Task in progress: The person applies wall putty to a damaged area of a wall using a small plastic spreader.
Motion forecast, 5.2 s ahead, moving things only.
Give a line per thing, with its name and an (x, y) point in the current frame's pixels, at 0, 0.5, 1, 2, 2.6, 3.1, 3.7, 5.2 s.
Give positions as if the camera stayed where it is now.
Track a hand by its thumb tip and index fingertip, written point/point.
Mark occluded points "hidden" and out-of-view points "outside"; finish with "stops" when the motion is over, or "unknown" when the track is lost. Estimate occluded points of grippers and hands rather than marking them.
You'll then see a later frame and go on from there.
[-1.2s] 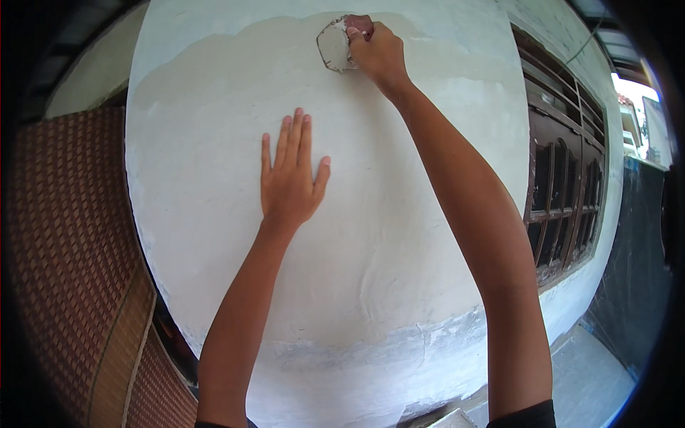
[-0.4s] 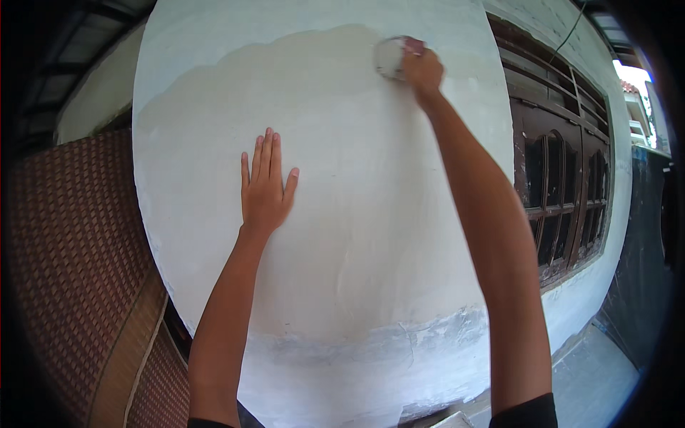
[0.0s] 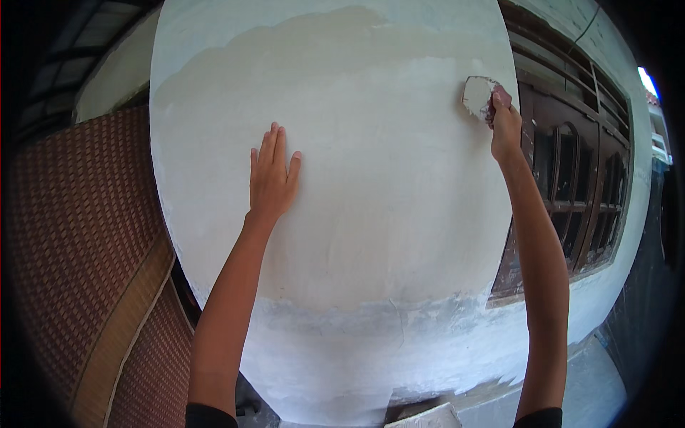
small pink plastic putty spreader: (485, 100) (476, 230) (454, 373) (434, 420) (429, 421) outside outside (473, 283)
left hand: (295, 157)/(280, 129) (342, 265)/(342, 243) (371, 375)/(373, 364) outside outside outside outside (360, 307)/(362, 282)
right hand: (492, 94)/(487, 97) (490, 224)/(482, 223) (461, 369)/(457, 367) (437, 420)/(438, 418) (430, 424)/(430, 420) outside outside (483, 294)/(483, 269)

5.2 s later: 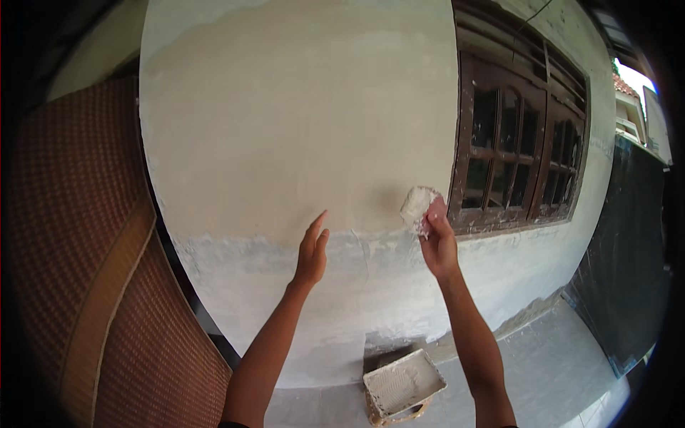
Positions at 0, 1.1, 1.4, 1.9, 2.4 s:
small pink plastic putty spreader: (423, 210) outside outside (352, 3) (354, 22)
left hand: (325, 232)/(324, 212) (292, 91)/(284, 65) unknown
right hand: (432, 217)/(430, 199) outside (364, 2)/outside (372, 15)/(357, 3) (377, 29)/(358, 20)

